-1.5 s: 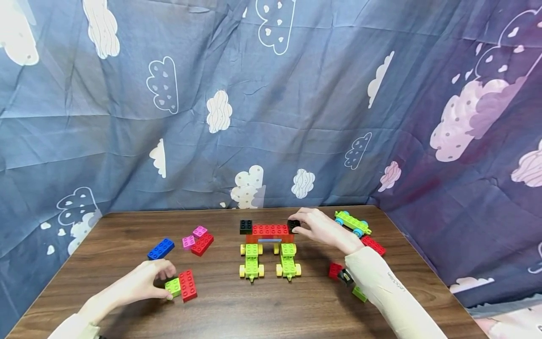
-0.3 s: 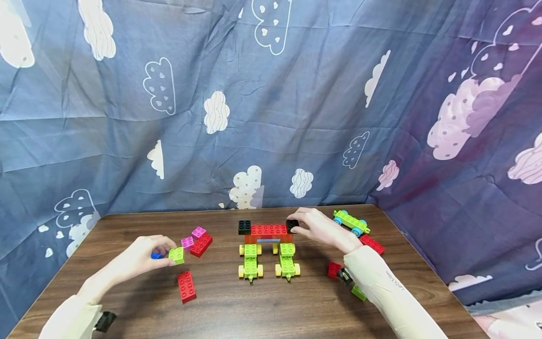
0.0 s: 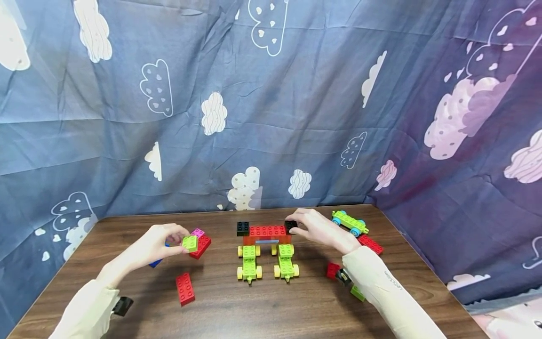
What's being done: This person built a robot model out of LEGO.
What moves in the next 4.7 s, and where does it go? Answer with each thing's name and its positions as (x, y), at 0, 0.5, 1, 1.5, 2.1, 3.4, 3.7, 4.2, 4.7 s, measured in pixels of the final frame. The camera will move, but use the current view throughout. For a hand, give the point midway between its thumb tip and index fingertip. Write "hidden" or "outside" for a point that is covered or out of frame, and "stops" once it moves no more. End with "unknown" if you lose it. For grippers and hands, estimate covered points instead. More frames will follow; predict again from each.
lime green 2x2 brick: (191, 244) (217, 226) (241, 217) (257, 220) (261, 225) stops
left hand: (197, 245) (223, 227) (248, 217) (264, 220) (268, 224) (269, 228) stops

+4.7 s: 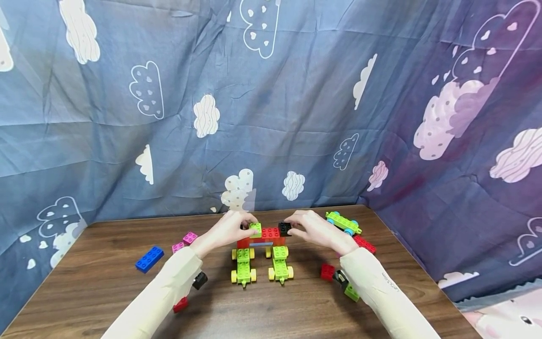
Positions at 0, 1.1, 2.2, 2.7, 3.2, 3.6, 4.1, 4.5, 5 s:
lime green 2x2 brick: (352, 292) (352, 292) (352, 292) (352, 292) (352, 292) (352, 292) (353, 289) (347, 280) (326, 251)
right hand: (295, 227) (295, 227) (296, 228) (314, 235) (338, 260) (352, 278) (357, 293) (352, 281) (334, 250)

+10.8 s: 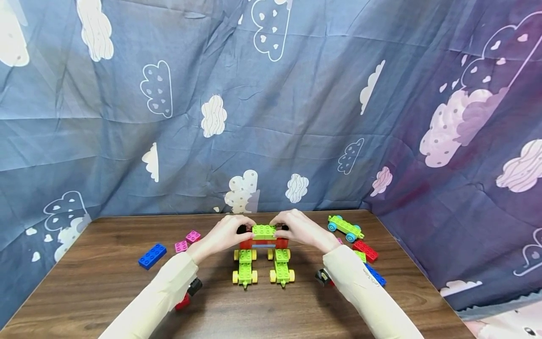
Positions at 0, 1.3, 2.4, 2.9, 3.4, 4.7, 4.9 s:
left hand: (263, 230) (264, 230) (227, 221) (184, 235) (169, 249) (155, 257) (154, 257)

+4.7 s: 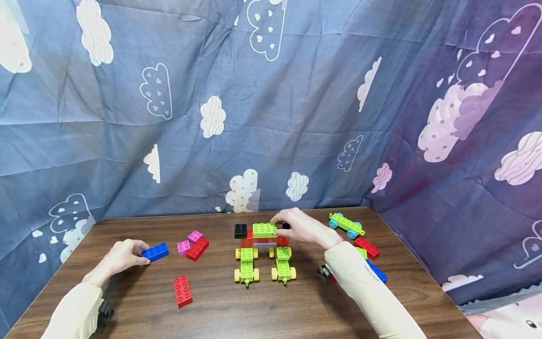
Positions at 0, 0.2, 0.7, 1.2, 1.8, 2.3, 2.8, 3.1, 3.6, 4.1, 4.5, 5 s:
blue 2x4 brick: (155, 252) (155, 252) (154, 243) (170, 230) (207, 215) (229, 216) (245, 219) (253, 220) (261, 223) stops
left hand: (157, 256) (157, 256) (155, 247) (171, 232) (207, 216) (230, 216) (247, 218) (254, 220) (262, 222) (263, 223) stops

